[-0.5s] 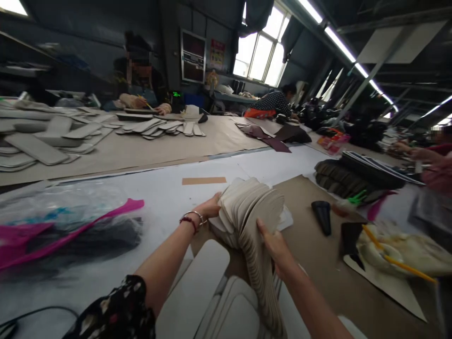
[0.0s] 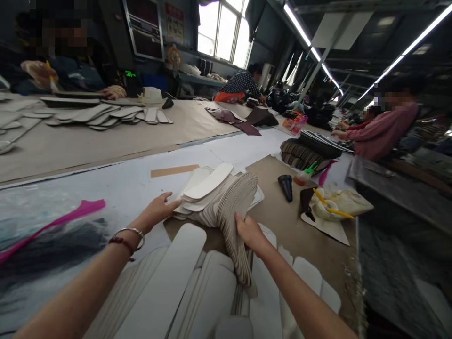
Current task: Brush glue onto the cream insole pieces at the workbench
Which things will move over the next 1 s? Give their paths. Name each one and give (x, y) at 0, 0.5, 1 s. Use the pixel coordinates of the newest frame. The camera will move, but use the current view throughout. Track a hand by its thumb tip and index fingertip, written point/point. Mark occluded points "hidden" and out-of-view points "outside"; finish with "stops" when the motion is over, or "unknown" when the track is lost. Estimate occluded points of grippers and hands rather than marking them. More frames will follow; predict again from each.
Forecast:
stack of curved cream insole pieces: (227, 205) (222, 198) (224, 201)
left hand: (181, 197)/(171, 193) outside outside
right hand: (234, 211)/(232, 220) (232, 194)/(222, 201) (297, 260)/(295, 271)

